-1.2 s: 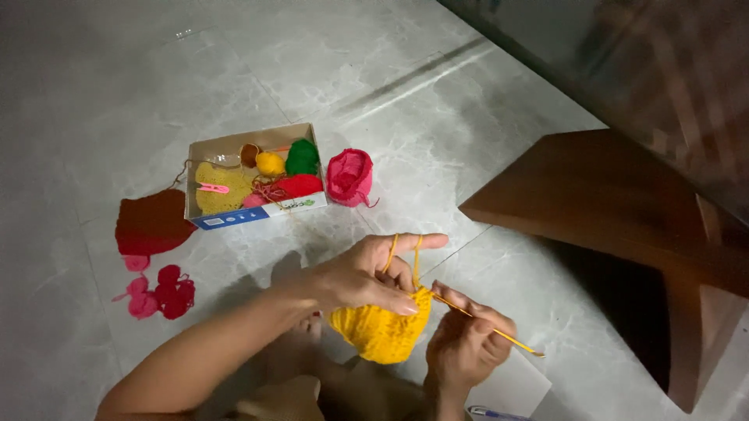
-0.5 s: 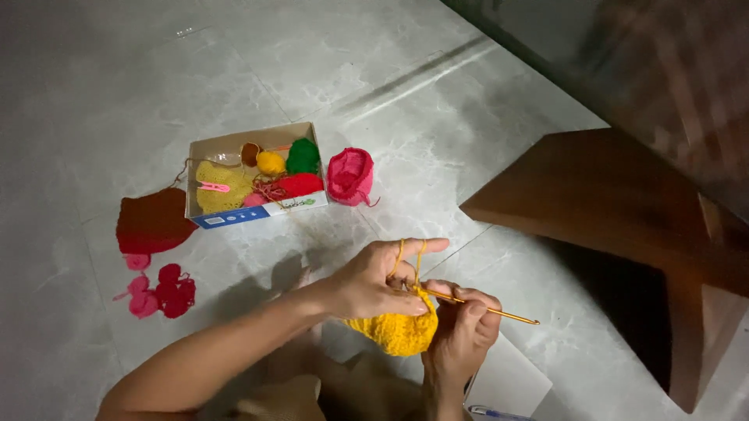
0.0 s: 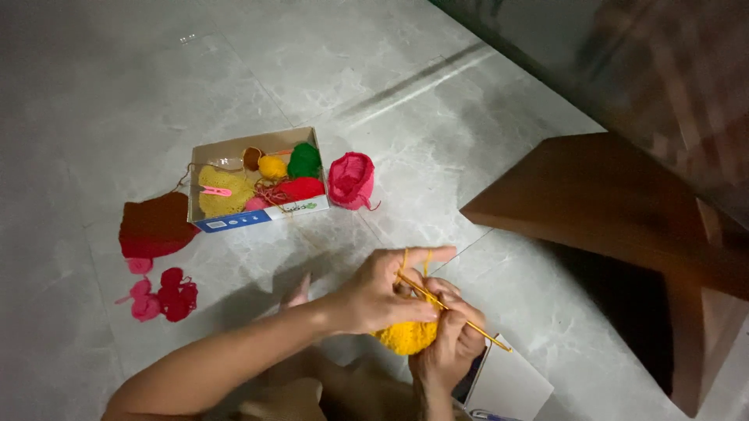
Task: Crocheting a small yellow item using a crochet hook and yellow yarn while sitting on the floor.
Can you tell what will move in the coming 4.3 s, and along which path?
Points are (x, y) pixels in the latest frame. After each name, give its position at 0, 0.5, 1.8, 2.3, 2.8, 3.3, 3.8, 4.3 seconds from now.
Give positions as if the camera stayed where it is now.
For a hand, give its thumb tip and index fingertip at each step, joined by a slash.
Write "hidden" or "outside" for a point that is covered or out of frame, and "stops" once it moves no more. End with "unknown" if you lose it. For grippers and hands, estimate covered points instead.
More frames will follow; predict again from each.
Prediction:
yellow crocheted piece: (407, 333) (411, 330) (394, 342) (402, 340) (410, 329) (411, 329) (399, 339) (384, 342)
gold crochet hook: (453, 311) (469, 309) (496, 328) (497, 335) (471, 308) (477, 300) (482, 302) (483, 310)
left hand: (428, 312)/(448, 244) (432, 311)/(441, 235) (413, 315)/(449, 261) (421, 324)/(453, 254) (421, 309)/(447, 261) (430, 313)/(438, 248) (426, 312)/(446, 257) (410, 311)/(447, 265)
right hand: (459, 308)/(450, 304) (475, 308)/(465, 298) (503, 333)/(490, 318) (499, 338)/(490, 323) (486, 311)/(476, 303) (483, 299)/(476, 290) (496, 303)/(485, 293) (495, 311)/(486, 301)

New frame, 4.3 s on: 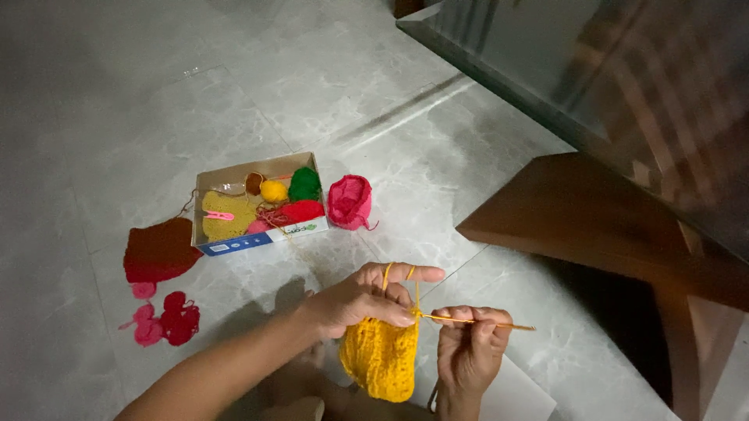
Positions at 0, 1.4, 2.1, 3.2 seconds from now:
yellow crocheted piece: (380, 355) (386, 350) (368, 351) (365, 346)
left hand: (405, 323)/(439, 279) (405, 333)/(432, 268) (391, 334)/(425, 253) (388, 330)/(423, 258)
right hand: (488, 323)/(479, 313) (495, 321)/(477, 313) (473, 316)/(456, 317) (457, 308)/(451, 310)

